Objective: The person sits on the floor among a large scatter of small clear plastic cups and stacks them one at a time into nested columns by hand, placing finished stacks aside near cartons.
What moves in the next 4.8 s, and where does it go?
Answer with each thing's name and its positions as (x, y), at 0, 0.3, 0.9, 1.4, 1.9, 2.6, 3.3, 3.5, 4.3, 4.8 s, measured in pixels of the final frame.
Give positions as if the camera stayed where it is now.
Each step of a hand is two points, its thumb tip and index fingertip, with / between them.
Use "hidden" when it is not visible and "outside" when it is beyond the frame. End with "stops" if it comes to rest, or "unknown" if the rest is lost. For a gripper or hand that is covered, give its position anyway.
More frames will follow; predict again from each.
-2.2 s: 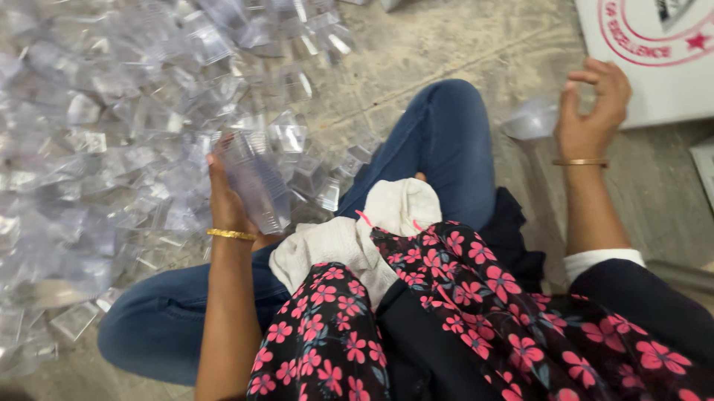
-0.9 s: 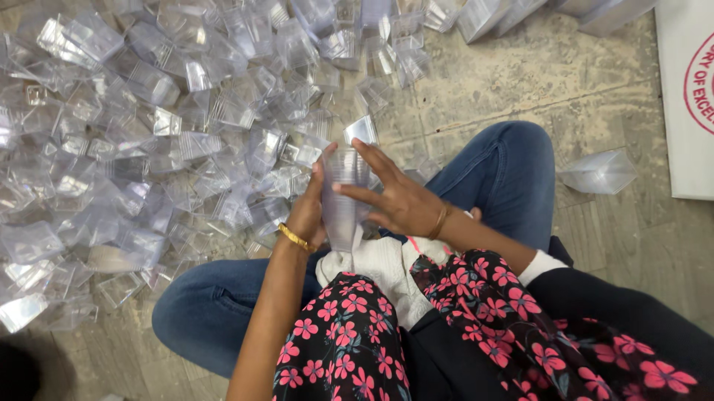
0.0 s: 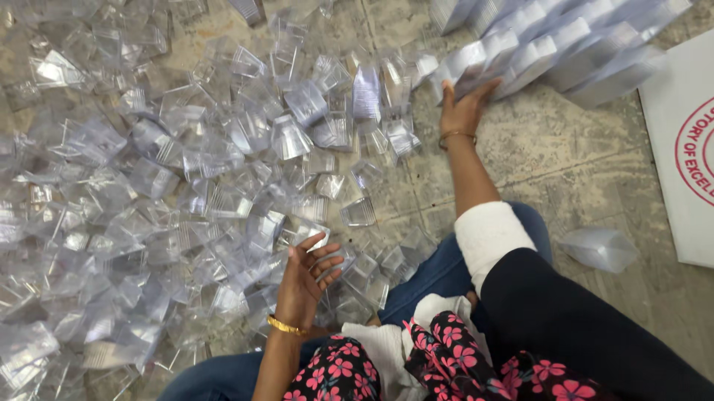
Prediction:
stack of clear plastic cups: (460, 69) (512, 17) (540, 28) stops
stack of clear plastic cups: (527, 65) (527, 65) (564, 47) outside outside outside hidden hidden hidden hidden
stack of clear plastic cups: (450, 13) (450, 13) (450, 13) (450, 13) (466, 5) outside hidden hidden hidden hidden
left hand: (290, 248)/(323, 235) (289, 254)/(322, 243) (282, 264)/(317, 254) (280, 270)/(318, 260) (279, 268)/(318, 256) (292, 252)/(329, 238) (331, 202)/(343, 179) (315, 166)/(308, 136) (351, 108)/(337, 87) (314, 125)/(303, 103)
right hand: (441, 69)/(506, 61) (500, 15)/(560, 15) (524, 83)/(621, 75) (555, 50)/(571, 57) (438, 51)/(455, 12) (375, 88)/(379, 60) (380, 196)/(364, 160) (381, 209)/(365, 169) (373, 162)/(373, 130) (370, 160)/(355, 136)

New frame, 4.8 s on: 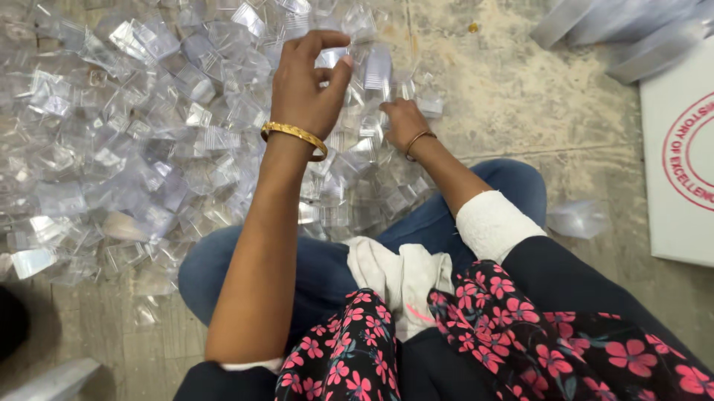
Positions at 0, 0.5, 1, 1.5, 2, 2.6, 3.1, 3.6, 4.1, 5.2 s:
stack of clear plastic cups: hidden (328, 115) (347, 148) (335, 146) (351, 143) (351, 132) (341, 133) (341, 146) (345, 157) (352, 144)
short stack of clear cups: (377, 69) (377, 69) (377, 69) (377, 69) (377, 69) (377, 69) (384, 80) (384, 107) (387, 108) hidden
left hand: (346, 61)/(339, 41) (336, 111)/(336, 103) (343, 119)/(352, 123) (323, 120)/(334, 133) (344, 128)/(353, 125) (358, 147)/(343, 98) (357, 138)/(348, 122) (349, 119)/(343, 133) (351, 134)/(359, 129) (348, 124)/(362, 119)
right hand: (386, 131)/(376, 106) (404, 126)/(395, 117) (368, 132)/(363, 120) (377, 124)/(370, 118) (370, 123)/(356, 114) (363, 146)/(355, 131) (387, 126)/(381, 105) (412, 96)/(408, 93) (404, 104)/(397, 98) (501, 114)/(505, 110)

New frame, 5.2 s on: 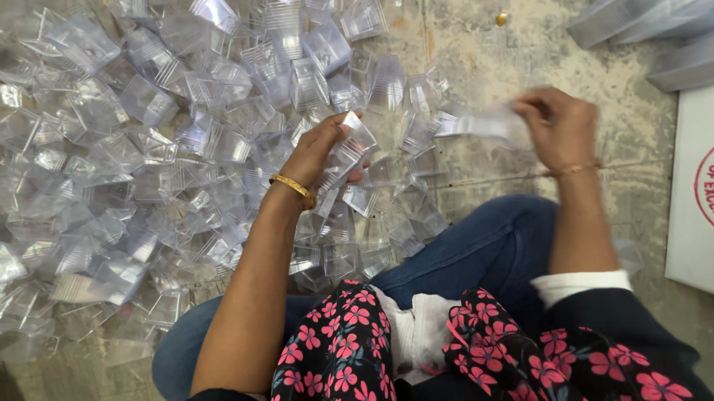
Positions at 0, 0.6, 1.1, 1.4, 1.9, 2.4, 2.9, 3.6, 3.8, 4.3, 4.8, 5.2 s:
stack of clear plastic cups: (348, 150) (364, 166) (356, 149) (353, 153) (348, 138) (352, 148) (352, 150) (353, 171) (343, 168) (364, 176) (351, 160) (356, 166)
short stack of clear cups: (386, 84) (386, 84) (386, 84) (386, 84) (397, 101) (416, 96) hidden hidden hidden hidden hidden hidden
clear plastic cup: (457, 123) (457, 123) (457, 123) (457, 123) (457, 123) (457, 123) (457, 123) (457, 123) (453, 118) (397, 134) hidden hidden
clear plastic cup: hidden hidden hidden hidden hidden hidden hidden (424, 91) (424, 91) (424, 91) (424, 87) (381, 134)
left hand: (345, 129)/(359, 118) (365, 143)/(378, 131) (352, 136)/(356, 115) (352, 135)/(353, 106) (343, 127)/(342, 99) (346, 136)/(356, 112) (352, 132)/(360, 110) (354, 126)/(368, 127) (350, 115)/(352, 134) (377, 144)/(373, 118) (355, 139)/(358, 116) (361, 144)/(371, 115)
right hand: (517, 111)/(522, 106) (393, 126)/(383, 115) (450, 77)/(449, 65) (391, 112)/(384, 104) (413, 87)/(414, 81) (425, 83)/(423, 77) (390, 109)/(378, 98) (404, 137)/(389, 131) (447, 125)/(462, 99) (425, 129)/(416, 113) (439, 83)/(439, 78) (403, 123)/(402, 121)

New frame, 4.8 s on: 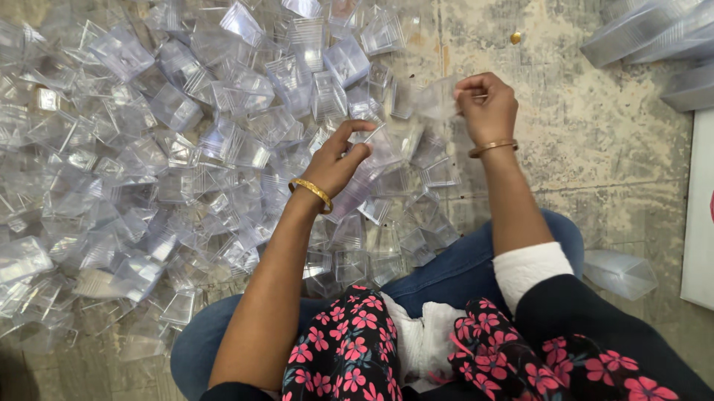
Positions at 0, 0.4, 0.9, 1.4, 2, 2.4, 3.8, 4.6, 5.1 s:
stack of clear plastic cups: (364, 169) (369, 174) (368, 171) (356, 178) (363, 178) (356, 179) (352, 149) (344, 149) (429, 100)
clear plastic cup: (437, 100) (395, 145) hidden hidden hidden hidden hidden hidden hidden
left hand: (369, 149)/(372, 127) (374, 154)/(385, 126) (371, 147)/(375, 123) (364, 132)/(362, 118) (369, 144)/(370, 126) (356, 132)/(360, 124) (326, 110)/(344, 99) (297, 106)/(333, 97) (317, 112)/(338, 111)
right hand: (452, 97)/(452, 92) (416, 135)/(415, 133) (432, 103)/(427, 92) (411, 119)/(405, 106) (405, 131)/(401, 130) (398, 169)/(402, 169) (374, 164)/(396, 112) (394, 155)/(394, 106) (412, 129)/(450, 70)

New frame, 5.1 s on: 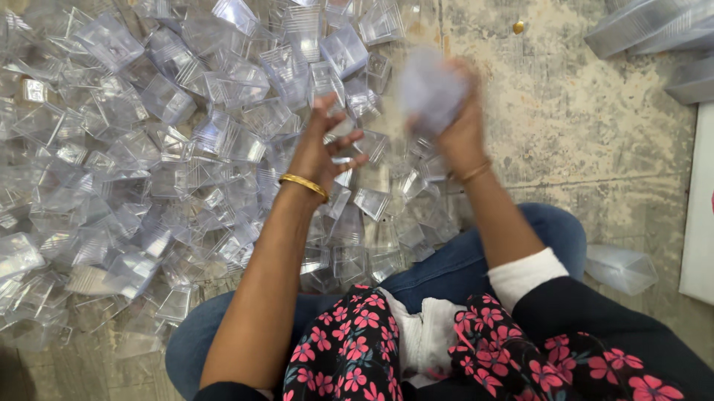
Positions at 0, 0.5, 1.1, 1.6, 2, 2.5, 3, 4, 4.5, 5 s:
stack of clear plastic cups: (430, 91) (595, 24) stops
stack of clear plastic cups: hidden hidden (378, 156) (380, 163) (361, 141) (363, 150) (363, 126) (392, 173) (378, 154) (379, 167)
clear plastic cup: hidden hidden hidden hidden hidden hidden (439, 164) (444, 148) (446, 142) (412, 137)
left hand: (314, 104)/(336, 103) (303, 92)/(330, 89) (386, 137)/(379, 121) (390, 155)/(381, 128) (355, 117)/(337, 125) (368, 133)/(360, 106) (356, 116)/(365, 93) (392, 156)/(407, 139) (377, 140)/(393, 126) (391, 150)/(390, 127)
right hand: (411, 121)/(451, 61) (557, 46)/(595, 40) (412, 141)/(402, 133) (409, 160)/(391, 143) (412, 151)/(406, 148) (394, 135)/(387, 119) (404, 224)/(396, 189) (428, 149)/(427, 140) (455, 136)/(472, 123) (436, 131)/(430, 118)

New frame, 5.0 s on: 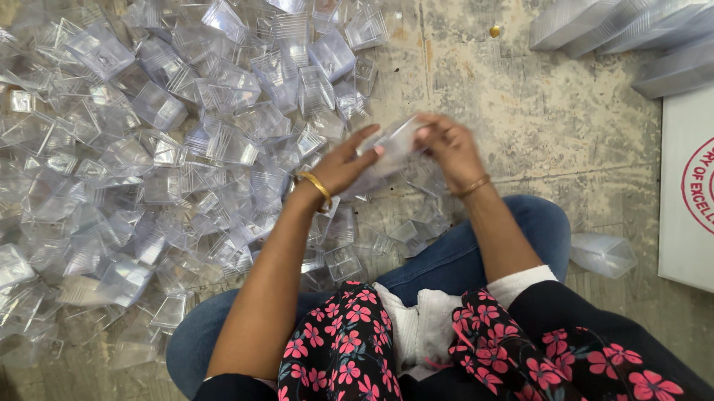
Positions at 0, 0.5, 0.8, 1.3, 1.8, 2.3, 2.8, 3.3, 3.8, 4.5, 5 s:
stack of clear plastic cups: (368, 169) (344, 159) (342, 160) (361, 173) (256, 152) (277, 176) (322, 171) (347, 196) (334, 181) (329, 166) (326, 166)
left hand: (380, 152)/(377, 130) (348, 121)/(343, 124) (347, 120)/(338, 126) (369, 135)/(367, 124) (205, 107)/(235, 103) (245, 134)/(265, 134) (321, 128)/(314, 130) (360, 164)/(361, 151) (331, 136)/(344, 138) (325, 129)/(326, 111) (319, 126)/(316, 107)
right hand: (422, 133)/(416, 121) (426, 161)/(430, 160) (425, 158)/(433, 156) (401, 152)/(385, 150) (300, 259)/(270, 256) (363, 193)/(347, 179) (396, 165)/(403, 158) (382, 163)/(377, 159) (402, 144)/(401, 133) (332, 208)/(361, 155) (331, 207)/(355, 154)

